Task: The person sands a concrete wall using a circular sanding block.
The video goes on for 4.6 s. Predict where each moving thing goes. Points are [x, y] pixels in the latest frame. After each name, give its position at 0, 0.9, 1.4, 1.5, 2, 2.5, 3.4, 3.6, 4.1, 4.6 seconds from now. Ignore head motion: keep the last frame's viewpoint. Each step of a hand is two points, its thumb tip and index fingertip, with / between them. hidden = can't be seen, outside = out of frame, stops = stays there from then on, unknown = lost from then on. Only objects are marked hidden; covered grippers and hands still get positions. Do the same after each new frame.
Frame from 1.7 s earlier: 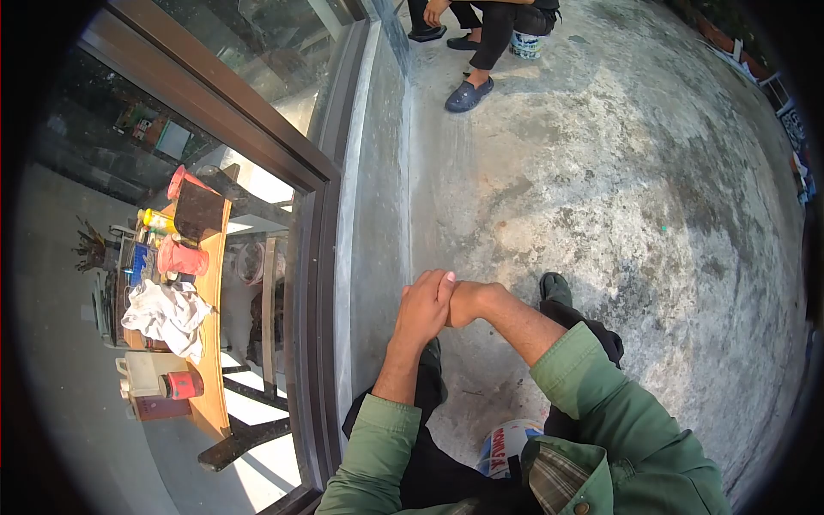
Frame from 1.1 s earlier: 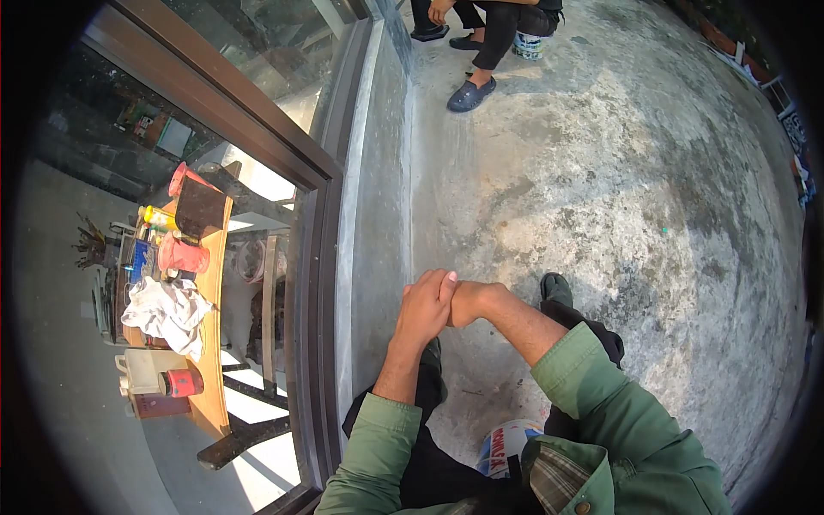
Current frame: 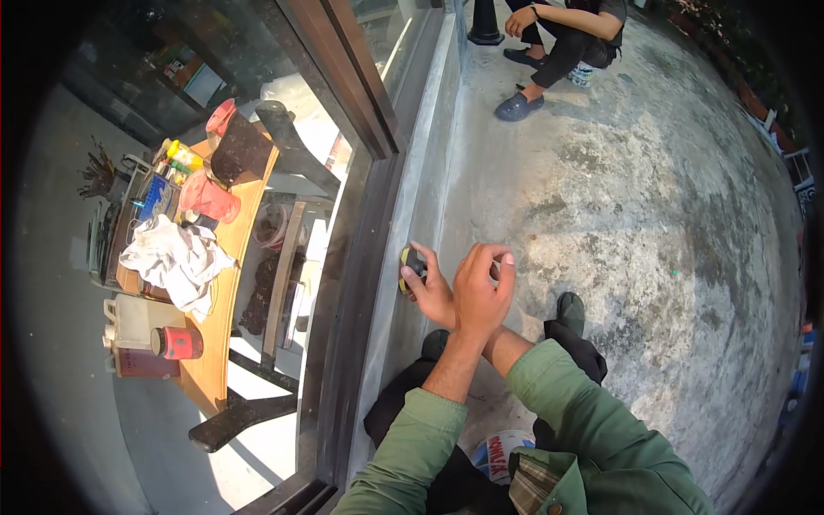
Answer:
round black and yellow sanding block: [411, 269] [415, 284] [411, 283] [415, 258] [413, 282] [411, 272] [413, 289] [414, 271] [414, 283] [410, 290]
left hand: [507, 258]/[505, 253] [509, 254]/[504, 256] [503, 253]/[500, 260] [503, 253]/[499, 261] [507, 254]/[502, 262] [507, 253]/[502, 264] [515, 258]/[508, 268] [516, 259]/[509, 269] [519, 259]/[512, 270] [523, 261]/[515, 272]
right hand: [404, 270]/[412, 246] [410, 269]/[417, 262] [407, 272]/[414, 263] [411, 254]/[417, 246] [406, 271]/[414, 260] [404, 274]/[415, 253] [406, 276]/[413, 268] [408, 267]/[415, 253] [407, 275]/[415, 268] [407, 290]/[415, 269]

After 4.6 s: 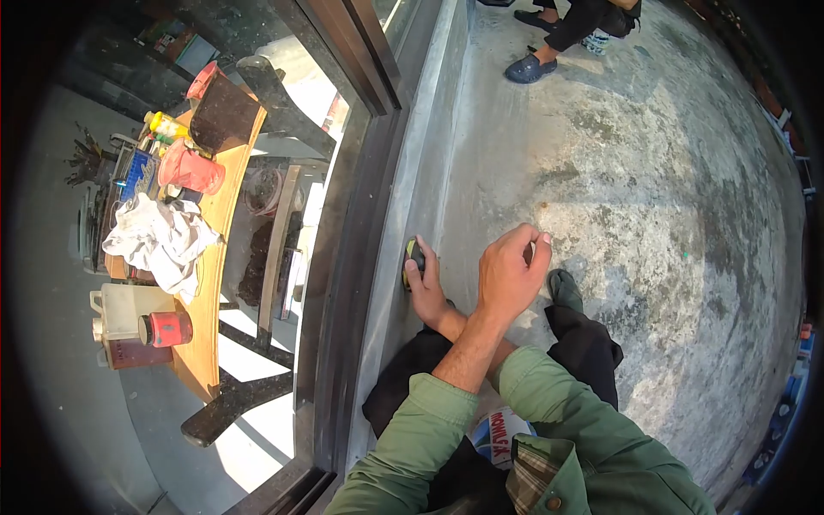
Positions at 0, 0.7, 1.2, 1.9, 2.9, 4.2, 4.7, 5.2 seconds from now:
round black and yellow sanding block: [413, 261] [431, 203] [427, 173] [426, 184] [431, 229] [427, 299] [439, 205] [434, 245]
left hand: [544, 237]/[533, 248] [565, 239]/[555, 249] [572, 229]/[563, 240] [576, 226]/[568, 235] [567, 213]/[559, 221] [581, 203]/[573, 211] [573, 198]/[566, 205] [579, 202]/[570, 210]
right hand: [409, 261]/[419, 238] [426, 194]/[435, 177] [425, 180]/[433, 158] [425, 188]/[432, 166] [427, 221]/[433, 213] [424, 280]/[427, 281] [438, 198]/[440, 195] [433, 234]/[437, 234]

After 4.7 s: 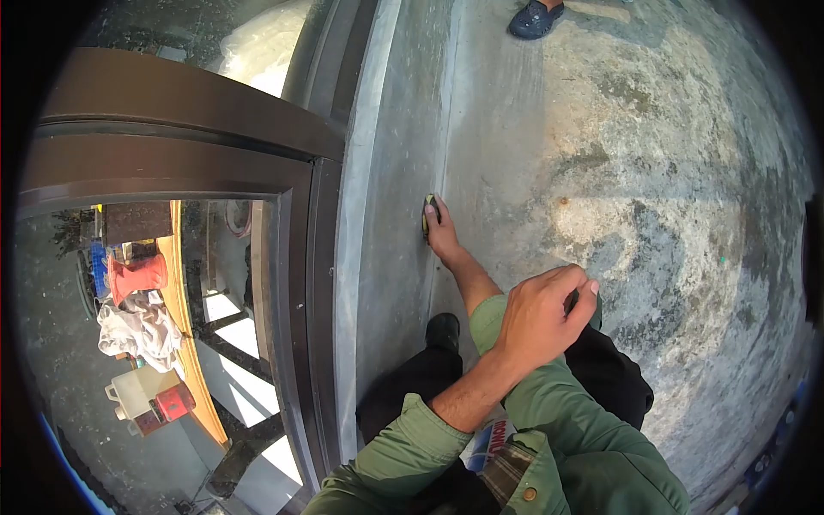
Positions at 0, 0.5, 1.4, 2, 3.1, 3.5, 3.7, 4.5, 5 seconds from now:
round black and yellow sanding block: [430, 216] [430, 260] [432, 161] [436, 154] [439, 147] [433, 235] [440, 170] [424, 146] [428, 130]
left hand: [592, 286]/[579, 294] [600, 291]/[584, 299] [588, 276]/[575, 286] [605, 300]/[595, 302] [591, 295]/[588, 292] [596, 297]/[592, 293] [596, 305]/[587, 303] [590, 316]/[586, 316] [586, 319]/[581, 323]
right hand: [427, 210]/[432, 201] [426, 249]/[434, 243] [430, 160]/[439, 151] [434, 154]/[441, 148] [436, 152]/[444, 139] [431, 230]/[439, 218] [436, 170]/[444, 158] [422, 159]/[427, 135] [426, 139]/[435, 122]

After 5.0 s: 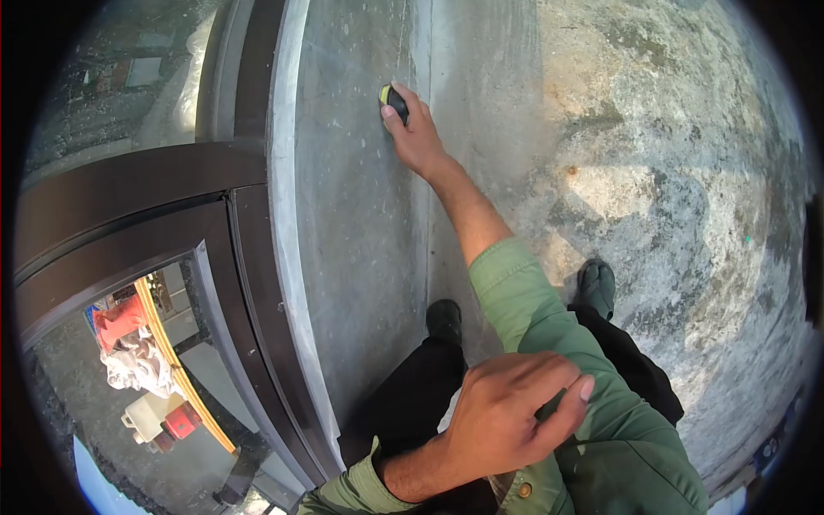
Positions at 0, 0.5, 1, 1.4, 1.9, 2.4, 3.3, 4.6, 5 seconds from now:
round black and yellow sanding block: [394, 104] [413, 129] [413, 151] [412, 115] [408, 88] [370, 29] [392, 47] [404, 123] [349, 81]
left hand: [580, 383]/[571, 389] [585, 370]/[574, 374] [588, 369]/[577, 373] [578, 370]/[565, 377] [562, 361]/[547, 371] [538, 318]/[533, 341] [508, 299]/[505, 323] [532, 355]/[529, 373] [502, 404]/[499, 417]
right hand: [392, 116]/[403, 93] [408, 134]/[417, 117] [405, 152]/[411, 135] [407, 115]/[416, 102] [401, 88]/[410, 74] [356, 40]/[366, 10] [379, 36]/[391, 20] [394, 122]/[409, 104] [334, 93]/[352, 56]

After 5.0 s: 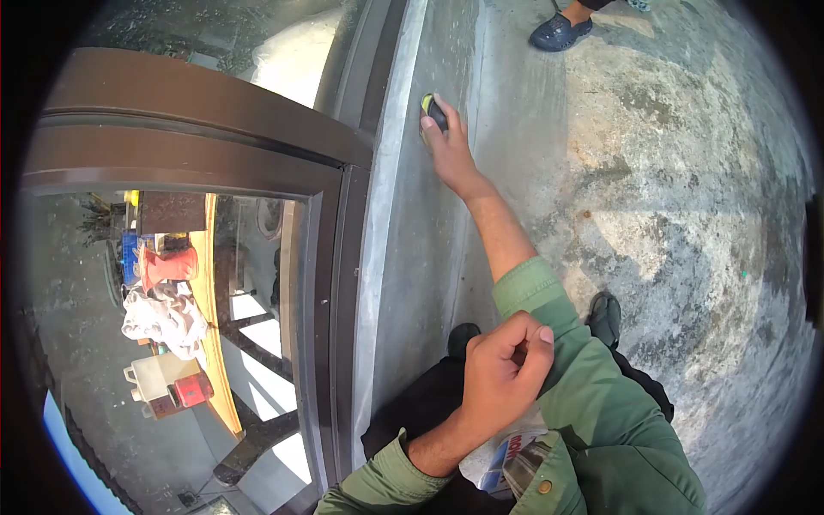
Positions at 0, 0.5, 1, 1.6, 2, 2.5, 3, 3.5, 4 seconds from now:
round black and yellow sanding block: [434, 115] [455, 347] [486, 430] [433, 413] [417, 429] [397, 422] [387, 428] [395, 421] [388, 429]
left hand: [544, 331]/[541, 347] [557, 463]/[545, 464] outside outside outside outside outside stops
right hand: [424, 121]/[437, 97] [463, 345]/[467, 314] [499, 435]/[483, 404] [438, 412]/[431, 390] [406, 431]/[421, 407] [386, 428]/[402, 397] [377, 434]/[392, 402] [383, 428]/[394, 401] [379, 437]/[392, 408]

